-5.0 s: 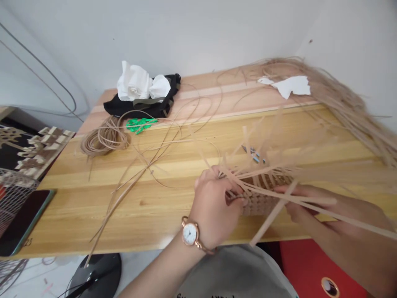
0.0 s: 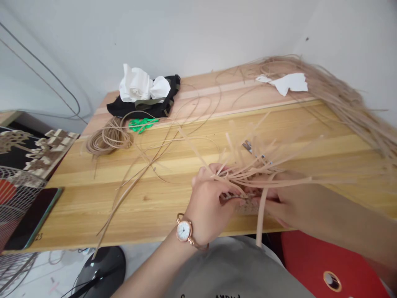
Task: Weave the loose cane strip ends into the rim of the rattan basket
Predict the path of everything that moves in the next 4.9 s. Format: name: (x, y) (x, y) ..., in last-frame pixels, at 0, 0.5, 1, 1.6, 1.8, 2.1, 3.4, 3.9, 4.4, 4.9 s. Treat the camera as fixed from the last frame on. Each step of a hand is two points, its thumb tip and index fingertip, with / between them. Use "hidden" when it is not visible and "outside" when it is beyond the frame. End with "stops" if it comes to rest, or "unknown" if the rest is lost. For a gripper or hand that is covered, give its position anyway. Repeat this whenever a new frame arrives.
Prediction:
woven rattan basket: (249, 197) (249, 197) (248, 197) (247, 188) (247, 188) (248, 189) (252, 191) (254, 198) (256, 200) (257, 200)
left hand: (242, 199)/(248, 197) (242, 198)/(248, 196) (242, 196)/(245, 193) (235, 189)/(229, 171) (231, 188)/(219, 165) (230, 188)/(230, 174) (237, 198)/(238, 179) (238, 190)/(241, 185) (238, 191)/(241, 188) (236, 193)/(241, 189)
right hand: (253, 193)/(247, 199) (254, 191)/(239, 189) unknown

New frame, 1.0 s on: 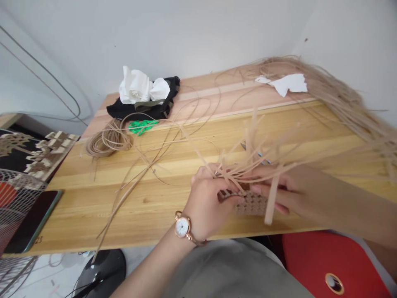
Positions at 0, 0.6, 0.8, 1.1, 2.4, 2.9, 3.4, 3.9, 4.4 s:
woven rattan basket: (248, 199) (247, 190) (247, 190) (248, 191) (252, 193) (255, 200) (256, 203) stops
left hand: (242, 198)/(245, 195) (235, 191)/(229, 173) (231, 190)/(218, 167) (230, 190)/(230, 176) (237, 200)/(238, 181) (238, 192)/(241, 187) (238, 193)/(241, 190) stops

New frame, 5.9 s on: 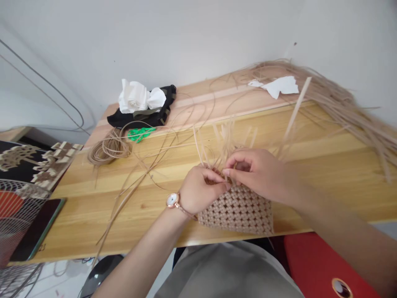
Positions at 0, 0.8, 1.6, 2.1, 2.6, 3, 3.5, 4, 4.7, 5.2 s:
woven rattan basket: (237, 207) (239, 230) (214, 225) (215, 224) (214, 225) (214, 226) (214, 226) (214, 227) (212, 227) (211, 225)
left hand: (231, 186)/(232, 190) (228, 211)/(231, 210) (191, 209)/(202, 209) (207, 223)/(208, 209) (210, 226)/(208, 223) (206, 225)/(209, 223) (203, 225)/(204, 223) (204, 224)/(210, 222) (206, 226)/(208, 228) (201, 223)/(208, 224)
right hand: (227, 171)/(226, 176) (224, 186)/(224, 191) (207, 202)/(207, 207) (205, 197)/(205, 203) (205, 201)/(206, 208) (205, 199)/(207, 208) (205, 199)/(207, 206) (205, 200)/(208, 208) (204, 197)/(206, 207) (204, 198)/(204, 206)

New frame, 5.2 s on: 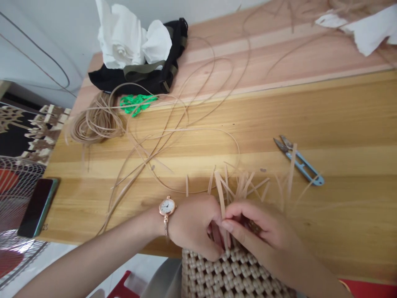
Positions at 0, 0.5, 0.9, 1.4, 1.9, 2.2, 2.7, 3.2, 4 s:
woven rattan basket: (234, 268) (234, 268) (235, 269) (235, 267) (237, 264) (244, 264) (249, 266) stops
left hand: (218, 254)/(227, 255) (222, 263)/(227, 259) (226, 264)/(225, 259) (224, 256)/(230, 259) (224, 231)/(224, 225) (215, 223)/(218, 233) (218, 253)/(236, 250) (218, 255)/(243, 258) (228, 247)/(248, 254)
right hand: (224, 221)/(224, 234) (225, 219)/(225, 234) (226, 221)/(227, 236) (236, 221)/(243, 243) (239, 228)/(244, 246) (233, 233)/(238, 244) (236, 227)/(236, 235) (234, 221)/(236, 233) (232, 220)/(235, 236)

